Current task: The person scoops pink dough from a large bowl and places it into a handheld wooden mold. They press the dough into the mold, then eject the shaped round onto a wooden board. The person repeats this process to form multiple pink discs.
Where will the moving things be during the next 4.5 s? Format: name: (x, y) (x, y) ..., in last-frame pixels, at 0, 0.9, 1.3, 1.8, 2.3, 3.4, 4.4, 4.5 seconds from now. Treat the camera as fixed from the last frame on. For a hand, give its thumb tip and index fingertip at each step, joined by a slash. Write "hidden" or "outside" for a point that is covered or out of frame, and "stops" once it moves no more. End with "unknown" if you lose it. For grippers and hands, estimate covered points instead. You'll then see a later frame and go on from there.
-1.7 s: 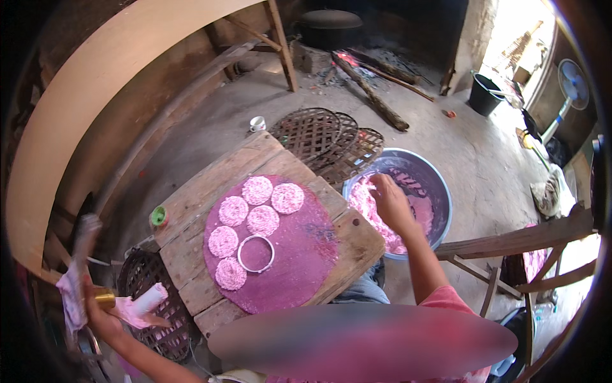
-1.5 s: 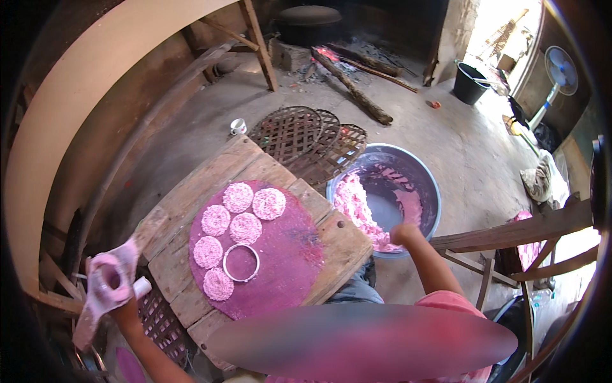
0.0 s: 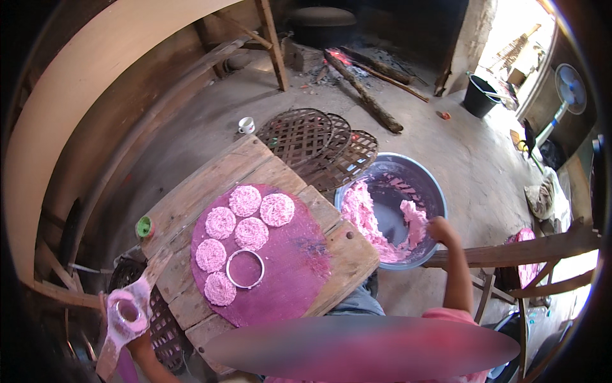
wooden dough press with brass cylinder: (126, 314) (169, 294) (155, 287) (163, 297) (134, 273) (121, 319) (268, 339) (272, 338)
wooden plunger with handles: hidden (135, 332) (134, 341) (123, 335) (133, 336) hidden (296, 320) (296, 322)
wooden dough spatula: (421, 233) (197, 289) (162, 290) (163, 292) (145, 265) hidden hidden hidden
left hand: (138, 300)/(111, 292) (202, 285)/(177, 282) (166, 278)/(154, 272) (178, 291)/(148, 278) (141, 260)/(132, 263) (81, 358)/(68, 346) (295, 349)/(296, 329) (302, 350)/(302, 328)
right hand: (427, 226)/(428, 231) (234, 278)/(203, 271) (230, 275)/(190, 263) (206, 292)/(178, 280) (207, 289)/(176, 268) (399, 246)/(406, 242) (322, 363)/(274, 296) (322, 363)/(276, 297)

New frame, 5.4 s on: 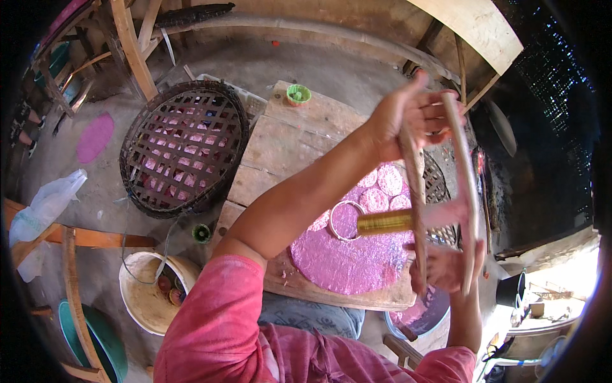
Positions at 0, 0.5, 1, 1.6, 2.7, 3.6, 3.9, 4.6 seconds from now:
wooden dough press with brass cylinder: (411, 219) (367, 200) (381, 213) (374, 209) (172, 190) (222, 240) (224, 257) (227, 261)
wooden plunger with handles: (465, 196) (395, 179) (408, 195) (394, 190) (265, 238) (274, 252) stops
left hand: (419, 76)/(452, 96) (329, 97)/(360, 101) (346, 115)/(370, 121) (331, 107)/(356, 113) (98, 49)/(185, 196) (98, 172)/(236, 246) (95, 175)/(228, 249) (106, 184)/(231, 254)
right hand: (487, 237)/(408, 248) (417, 211)/(388, 226) (427, 227)/(404, 238) (411, 221)/(402, 247) (371, 211)/(352, 197) (370, 212)/(359, 206) (364, 247)/(365, 237) (357, 244)/(356, 239)

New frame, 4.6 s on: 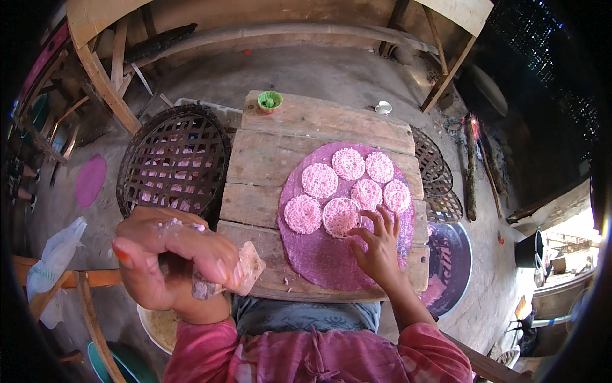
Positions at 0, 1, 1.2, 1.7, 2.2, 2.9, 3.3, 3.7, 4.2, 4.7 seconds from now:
wooden dough press with brass cylinder: (199, 284) (198, 285) (188, 283) (197, 253) hidden hidden hidden hidden (329, 243) (331, 237)
wooden plunger with handles: (244, 269) (247, 267) (249, 263) (271, 264) (260, 267) (266, 264) (253, 270) (257, 274) (342, 217) (339, 213)
white ring mold: (341, 217) (356, 210) (472, 219) (465, 277) (405, 303) (474, 248) (318, 255) stops
left hand: (89, 237)/(207, 277) (99, 241)/(201, 278) (93, 246)/(184, 260) (112, 206)/(205, 245) (112, 205)/(180, 248) (118, 198)/(206, 234) (136, 283)/(219, 241) (70, 197)/(154, 246) (239, 142)/(265, 156) (249, 146)/(266, 159)
right hand: (356, 238)/(354, 233) (355, 238)/(362, 190) (468, 233)/(464, 222) (445, 282)/(443, 281) (413, 297)/(411, 299) (460, 266)/(460, 260) (337, 289)/(324, 275) (340, 296)/(332, 256) (379, 218)/(363, 260) (370, 213)/(377, 257)

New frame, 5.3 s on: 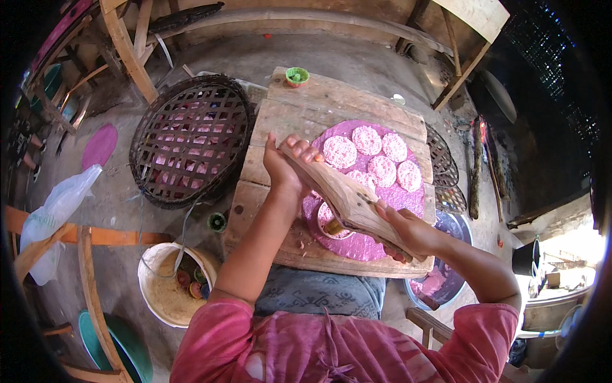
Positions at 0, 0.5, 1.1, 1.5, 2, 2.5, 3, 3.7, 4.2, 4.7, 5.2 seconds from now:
wooden dough press with brass cylinder: (339, 223) (344, 217) (283, 203) (186, 177) hidden hidden hidden hidden (339, 187) (362, 180) (356, 179)
wooden plunger with handles: (350, 201) (357, 196) (311, 186) (254, 200) (268, 189) (275, 184) (278, 185) (290, 198) (351, 185) (365, 172) (364, 175)
white ring mold: (335, 221) (335, 221) (335, 221) (335, 221) (335, 221) (337, 218) (375, 214) (375, 235) (384, 237) stops
left hand: (271, 133)/(287, 146) (279, 129)/(295, 139) (170, 69)/(197, 122) (103, 117)/(187, 186) (125, 133)/(234, 197) (113, 163)/(227, 212) (118, 160)/(225, 207) (92, 120)/(194, 183) (326, 176)/(320, 136) (346, 190)/(359, 171) (331, 187)/(344, 175)
right hand: (382, 202)/(388, 246) (388, 197)/(393, 241) (384, 207)/(367, 213) (359, 225)/(363, 221) (354, 217)/(356, 212) (324, 241)/(356, 211) (359, 237)/(392, 213) (357, 261)/(380, 225) (365, 219)/(345, 243) (375, 211)/(356, 227) (379, 206)/(357, 223)

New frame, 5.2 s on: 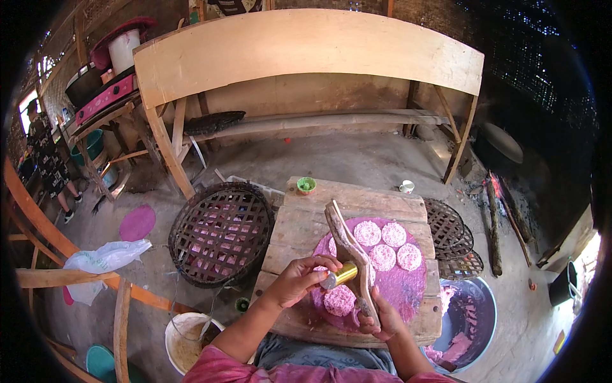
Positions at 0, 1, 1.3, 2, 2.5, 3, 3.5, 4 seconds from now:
wooden dough press with brass cylinder: (351, 266) (338, 262) (339, 259) (330, 257) (338, 253) (287, 284) (352, 285) (283, 273)
wooden plunger with handles: (362, 262) (350, 260) (350, 255) (341, 250) (352, 242) (316, 303) (377, 271) (433, 275)
left hand: (325, 273)/(336, 263) (312, 277)/(323, 258) (321, 278)/(325, 250) (292, 261)/(307, 248) (279, 273)/(277, 258) (328, 318)/(341, 306) (334, 308)/(340, 305) (295, 281)/(292, 266)
right hand: (378, 286)/(358, 302) (368, 279)/(352, 298) (368, 277)/(350, 296) (359, 277)/(341, 293) (366, 276)/(354, 287) (355, 284)/(356, 287) (356, 279)/(354, 250) (484, 237)/(483, 235)

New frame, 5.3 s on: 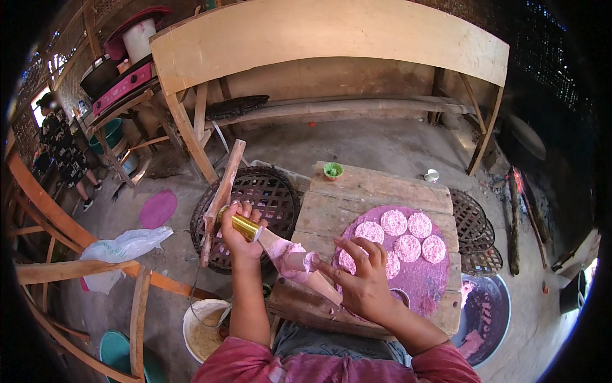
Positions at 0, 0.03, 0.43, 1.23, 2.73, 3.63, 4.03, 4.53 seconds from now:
wooden dough press with brass cylinder: (227, 206) (227, 206) (231, 202) (289, 187) (371, 220) (348, 216) (348, 221) (279, 150)
wooden plunger with handles: (296, 263) (297, 263) (299, 262) hidden (318, 187) (299, 187) (305, 183) (306, 193)
wooden dough spatula: hidden hidden hidden hidden (446, 357) (478, 346) (481, 342) (457, 326)
left hand: (232, 203)/(238, 213) (232, 202)/(238, 212) (239, 199)/(244, 210) (299, 178)/(292, 175) (376, 198)/(369, 194) (355, 188)/(350, 186) (357, 193)/(350, 192) (305, 163)/(301, 158)
right hand: (337, 275)/(318, 263) (337, 274)/(318, 263) (339, 272)/(318, 262) (427, 232)/(428, 233) (445, 359)/(449, 362) (482, 351)/(481, 356) (484, 351)/(484, 354) (454, 343)/(457, 339)

